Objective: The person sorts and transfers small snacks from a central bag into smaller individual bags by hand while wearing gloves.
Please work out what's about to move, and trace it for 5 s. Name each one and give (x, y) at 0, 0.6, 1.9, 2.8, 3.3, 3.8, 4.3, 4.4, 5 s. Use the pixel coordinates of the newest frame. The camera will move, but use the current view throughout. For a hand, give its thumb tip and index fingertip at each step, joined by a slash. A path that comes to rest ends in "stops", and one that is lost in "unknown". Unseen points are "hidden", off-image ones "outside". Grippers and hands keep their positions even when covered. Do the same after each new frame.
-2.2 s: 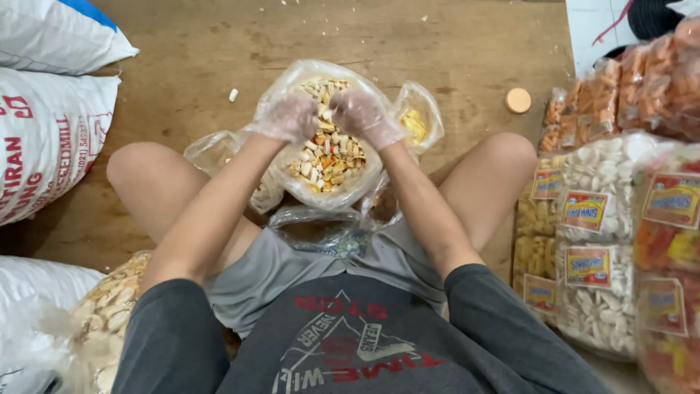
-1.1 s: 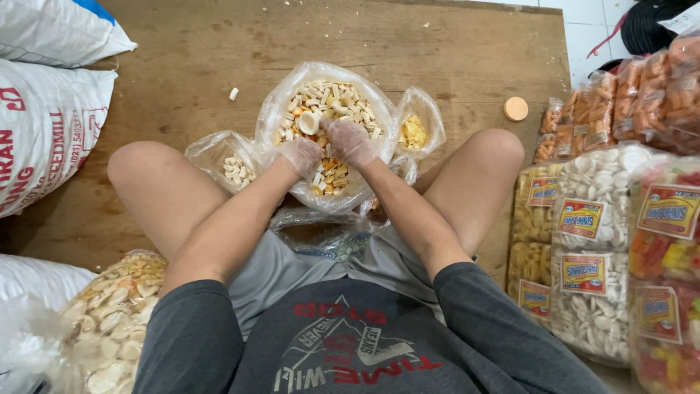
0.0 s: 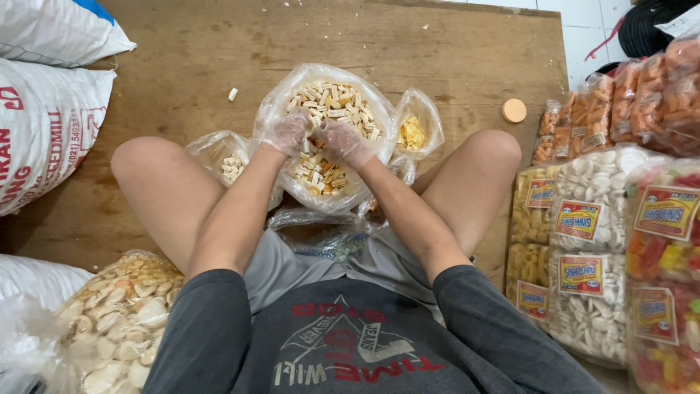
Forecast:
left hand: (300, 140)/(297, 137) (302, 128)/(293, 124) (308, 121)/(305, 126) (382, 147)/(374, 146) (410, 189)/(404, 185) (410, 200)/(414, 186) (370, 136)/(365, 142) (348, 123)/(345, 126) (295, 127)/(294, 118)
right hand: (321, 152)/(316, 141) (322, 163)/(330, 153) (334, 151)/(338, 154) (393, 149)/(394, 141) (425, 187)/(424, 177) (424, 191)/(425, 187) (391, 157)/(393, 150) (369, 155)/(370, 146) (316, 143)/(302, 123)

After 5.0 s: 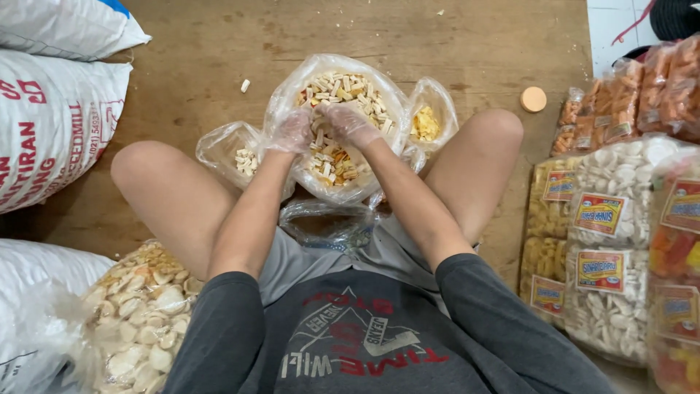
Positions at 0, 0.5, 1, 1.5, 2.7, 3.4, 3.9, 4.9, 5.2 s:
left hand: (308, 117)/(307, 109) (309, 112)/(308, 108) (308, 117)/(307, 117) (312, 119)/(311, 124) (339, 100)/(337, 98) (409, 157)/(401, 155) (416, 178)/(409, 175) (378, 132)/(372, 131) (328, 114)/(330, 113)
right hand: (330, 133)/(315, 114) (322, 125)/(311, 112) (320, 125)/(313, 113) (329, 139)/(328, 124) (358, 105)/(362, 102) (423, 141)/(433, 142) (424, 162)/(433, 163) (396, 144)/(410, 144) (356, 143)/(363, 142)

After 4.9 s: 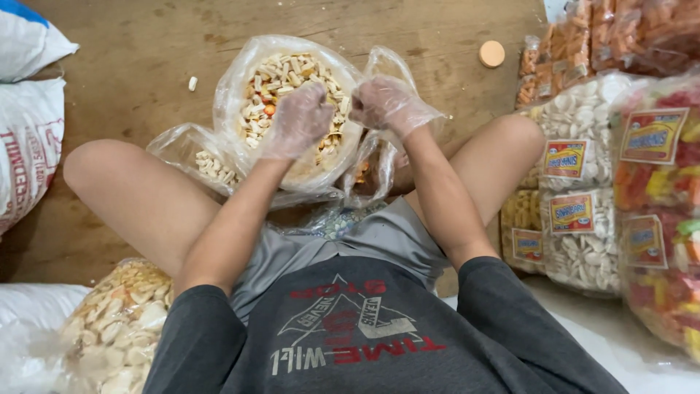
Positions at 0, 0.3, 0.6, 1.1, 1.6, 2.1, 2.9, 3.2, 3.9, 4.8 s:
left hand: (331, 108)/(325, 108) (278, 98)/(280, 97) (255, 88)/(259, 95) (280, 107)/(278, 110) (277, 122)/(272, 118) (265, 106)/(269, 107) (297, 93)/(298, 89) (337, 106)/(333, 102) (381, 150)/(368, 151) (389, 161)/(382, 154)
right hand: (350, 118)/(366, 116) (309, 124)/(317, 122) (302, 137)/(304, 138) (298, 141)/(301, 147) (297, 144)/(301, 146) (295, 131)/(296, 131) (316, 100)/(318, 95) (352, 107)/(357, 99) (398, 135)/(395, 137) (392, 143)/(399, 149)

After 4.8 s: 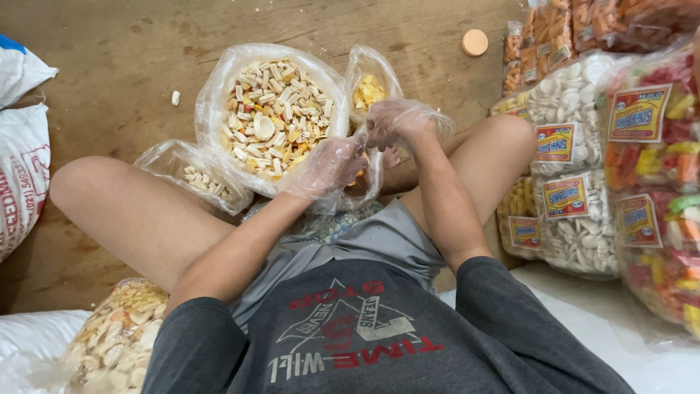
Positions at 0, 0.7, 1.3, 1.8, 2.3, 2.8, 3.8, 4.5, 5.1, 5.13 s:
left hand: (368, 159)/(360, 153) (251, 96)/(256, 93) (241, 110)/(245, 103) (257, 110)/(262, 101) (255, 127)/(261, 117) (252, 113)/(255, 111) (252, 119)/(250, 123) (254, 124)/(254, 123) (237, 98)/(240, 94) (239, 99)/(240, 94)
right hand: (368, 141)/(377, 147) (292, 115)/(294, 114) (279, 119)/(272, 113) (279, 121)/(274, 113) (281, 119)/(283, 113) (283, 125)/(269, 114) (280, 125)/(268, 114) (275, 116)/(266, 104) (262, 103)/(262, 102) (261, 103)/(262, 102)

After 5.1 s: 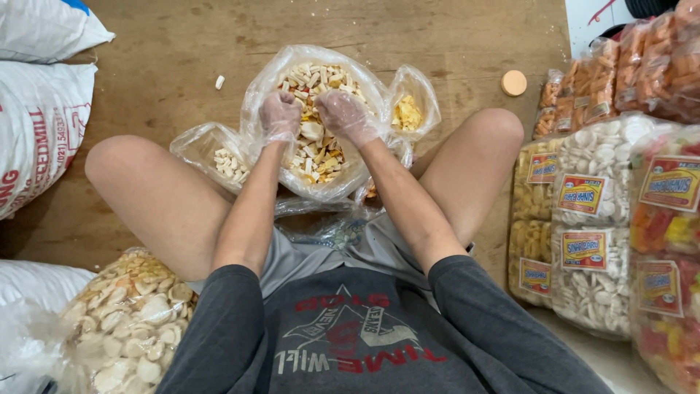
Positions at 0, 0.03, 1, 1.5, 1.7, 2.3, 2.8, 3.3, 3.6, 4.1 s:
small clear bag of orange snacks: (383, 173) (383, 173) (383, 173) (383, 173) (383, 173) (383, 173) (383, 173) (383, 173) (414, 200) (417, 194)
pale yellow snack piece: hidden hidden hidden hidden (313, 94) (315, 96) (352, 107) hidden hidden hidden
left hand: (293, 101)/(296, 98) (295, 103)/(297, 98) (309, 102)/(304, 85) (316, 102)/(308, 85) (318, 97)/(308, 81) (314, 96)/(310, 81) (352, 109)/(357, 93) (402, 169)/(403, 159) (395, 183)/(398, 176) (384, 198)/(385, 196)
right hand: (318, 111)/(318, 110) (317, 111)/(317, 110) (319, 101)/(319, 94) (322, 97)/(320, 92) (322, 97)/(319, 91) (323, 100)/(321, 95) (360, 111)/(360, 110) (407, 147)/(405, 146) (407, 163)/(407, 165) (401, 171)/(401, 172)

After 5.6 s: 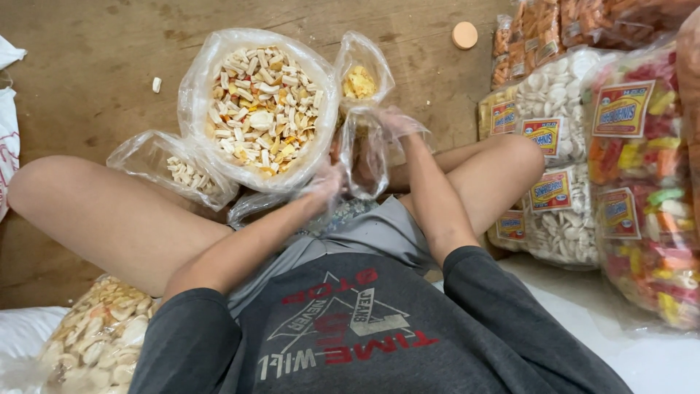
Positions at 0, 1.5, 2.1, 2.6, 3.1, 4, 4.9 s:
small clear bag of orange snacks: (362, 155) (357, 143) (359, 143) (359, 152) (359, 140) (358, 146) (361, 153)
left hand: (351, 160)/(346, 166) (331, 136)/(331, 116) (337, 129)/(332, 132) (344, 137)/(331, 134) (351, 132)/(338, 130) (317, 134)/(320, 124) (335, 151)/(334, 151)
right hand: (367, 118)/(378, 125) (387, 109)/(388, 111) (374, 98)/(381, 116) (375, 121)/(379, 118) (376, 94)/(378, 99) (406, 117)/(404, 110) (392, 132)/(386, 123)

